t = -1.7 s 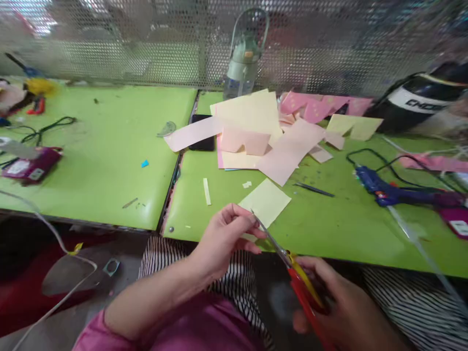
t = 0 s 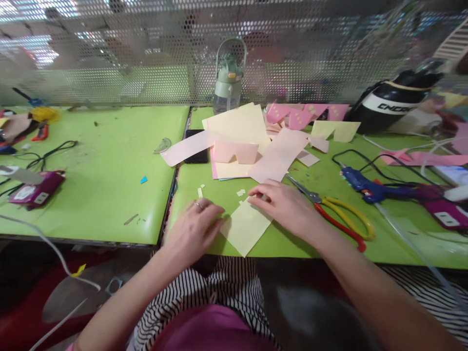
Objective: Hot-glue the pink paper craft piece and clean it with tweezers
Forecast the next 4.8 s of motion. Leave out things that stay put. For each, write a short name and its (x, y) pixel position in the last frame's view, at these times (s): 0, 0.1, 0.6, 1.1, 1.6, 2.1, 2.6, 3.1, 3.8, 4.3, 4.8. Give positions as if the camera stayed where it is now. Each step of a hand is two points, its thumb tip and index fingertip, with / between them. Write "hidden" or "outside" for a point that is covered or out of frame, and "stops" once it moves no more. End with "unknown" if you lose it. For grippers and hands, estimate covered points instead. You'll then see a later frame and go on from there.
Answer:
scissors with red and yellow handles: (326, 206) (326, 206) (326, 206) (326, 206) (326, 206) (326, 206) (326, 206) (326, 206) (326, 206) (333, 211) (354, 211)
left hand: (220, 217)/(223, 212) (232, 231)/(234, 225) (232, 234)/(234, 231) (231, 235)/(234, 232) (231, 237)/(235, 232) (236, 244)/(238, 235) (235, 241)/(241, 231) (233, 245)/(242, 235) (222, 146)/(217, 138) (221, 151)/(218, 143) (217, 157)/(217, 152)
right hand: (252, 196)/(251, 198) (241, 197)/(244, 198) (241, 197)/(247, 202) (241, 199)/(244, 200) (254, 204)/(262, 210) (258, 204)/(266, 207) (261, 208)/(263, 212) (303, 197)/(300, 202) (300, 192)/(297, 193) (317, 197)/(314, 196) (338, 192)/(336, 191)

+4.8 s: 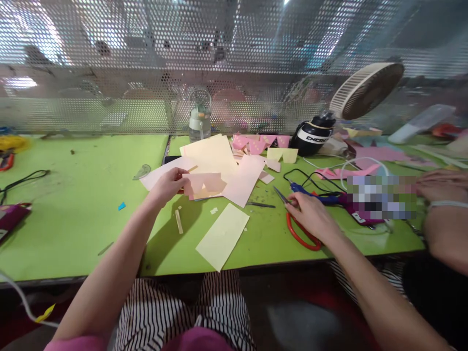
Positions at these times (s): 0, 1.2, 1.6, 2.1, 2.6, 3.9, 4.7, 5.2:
pink paper glasses: (203, 181) (203, 213) (205, 214) (202, 191) (209, 200) (205, 197) stops
blue hot glue gun: (310, 194) (303, 196) (312, 189) (266, 224) (243, 220) (226, 222) (233, 228) (234, 231)
left hand: (190, 179)/(190, 175) (188, 212)/(188, 204) (189, 212)/(189, 201) (186, 204)/(187, 190) (187, 206)/(190, 191) (182, 201)/(184, 195) stops
right hand: (286, 202)/(285, 201) (317, 203)/(301, 190) (314, 201)/(309, 187) (258, 235)/(242, 228) (226, 230)/(225, 226) (212, 233)/(213, 228) (218, 239)/(218, 229) (220, 240)/(217, 225)

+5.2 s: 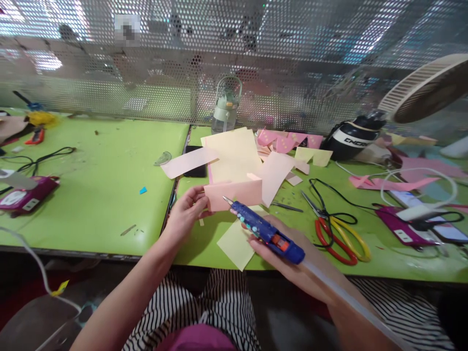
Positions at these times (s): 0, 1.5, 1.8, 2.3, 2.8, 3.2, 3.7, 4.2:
blue hot glue gun: (268, 234) (245, 215) stops
right hand: (251, 241)/(246, 225) (233, 216)/(233, 219) stops

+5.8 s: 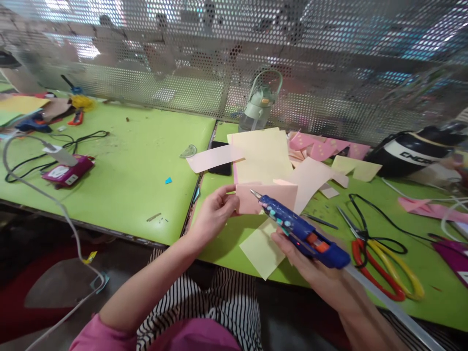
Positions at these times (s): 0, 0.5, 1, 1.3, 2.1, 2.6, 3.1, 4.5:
pink paper glasses: (266, 195) (258, 184) (258, 185) (257, 185) (257, 184) (238, 164) (242, 167) (245, 172)
blue hot glue gun: (302, 232) (357, 226) (349, 228) stops
dark metal tweezers: (322, 221) (322, 221) (322, 221) (322, 221) (322, 221) (322, 221) (328, 207) (289, 243)
left hand: (241, 196)/(244, 190) (232, 188)/(231, 181) (232, 190)/(229, 182) (232, 189)/(229, 182) (229, 189)/(228, 181) (217, 180)/(212, 172) (220, 181)/(214, 174) (220, 183)/(216, 174)
right hand: (273, 231)/(277, 233) (335, 230)/(351, 224) unknown

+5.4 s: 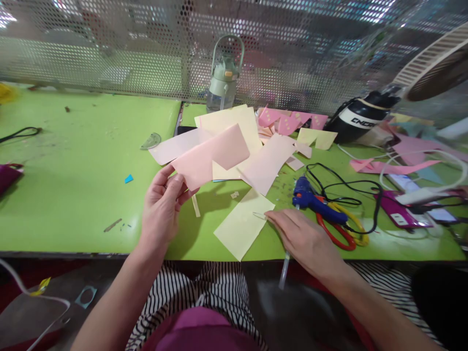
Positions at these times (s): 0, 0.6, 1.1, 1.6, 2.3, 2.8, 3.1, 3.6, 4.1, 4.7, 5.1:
pink paper glasses: (211, 156) (211, 157) (223, 165) (228, 167) (226, 172) (223, 170) stops
dark metal tweezers: (263, 216) (259, 215) (257, 207) (221, 176) (271, 217) (257, 215) (256, 214) (255, 211) (255, 212) (251, 204) (252, 198)
left hand: (184, 172)/(180, 162) (183, 173)/(179, 163) (195, 177)/(196, 168) (202, 180)/(205, 170) (196, 180)/(198, 170) (194, 179)/(195, 169) stops
right hand: (273, 222)/(264, 216) (275, 221)/(261, 213) (257, 207)/(248, 208) (222, 175)/(216, 178) (269, 216)/(264, 216) (265, 219)/(262, 212) (268, 218)/(259, 211) (269, 215)/(257, 208) (267, 217)/(257, 209) (265, 207)/(255, 202) (262, 201)/(254, 198)

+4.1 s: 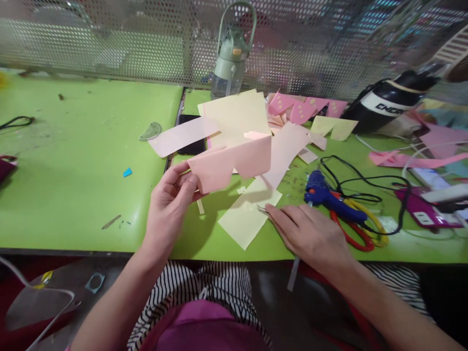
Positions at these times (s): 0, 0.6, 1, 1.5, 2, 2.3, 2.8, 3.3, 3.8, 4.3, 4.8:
pink paper glasses: (232, 162) (232, 162) (231, 162) (230, 164) (231, 165) (231, 164) (232, 165) (232, 163) (235, 168) (230, 166) (224, 185)
dark metal tweezers: (264, 210) (260, 200) (261, 195) (266, 193) (269, 202) (262, 204) (271, 193) (277, 192) (242, 182) (227, 171) (230, 177)
left hand: (196, 174)/(197, 163) (196, 174)/(196, 163) (197, 174)/(197, 163) (198, 174)/(200, 164) (198, 174)/(200, 163) (197, 174)/(199, 163) (198, 175)/(199, 163) (198, 174)/(199, 163) (206, 177)/(212, 166) (206, 178)/(212, 167) (207, 187)/(215, 177)
right hand: (277, 215)/(266, 207) (276, 205)/(264, 198) (272, 198)/(263, 194) (273, 198)/(267, 194) (266, 205)/(259, 202) (263, 205)/(256, 201) (266, 195)/(260, 193) (272, 191)/(265, 193) (240, 182)/(230, 186) (224, 170)/(214, 172) (226, 173)/(225, 182)

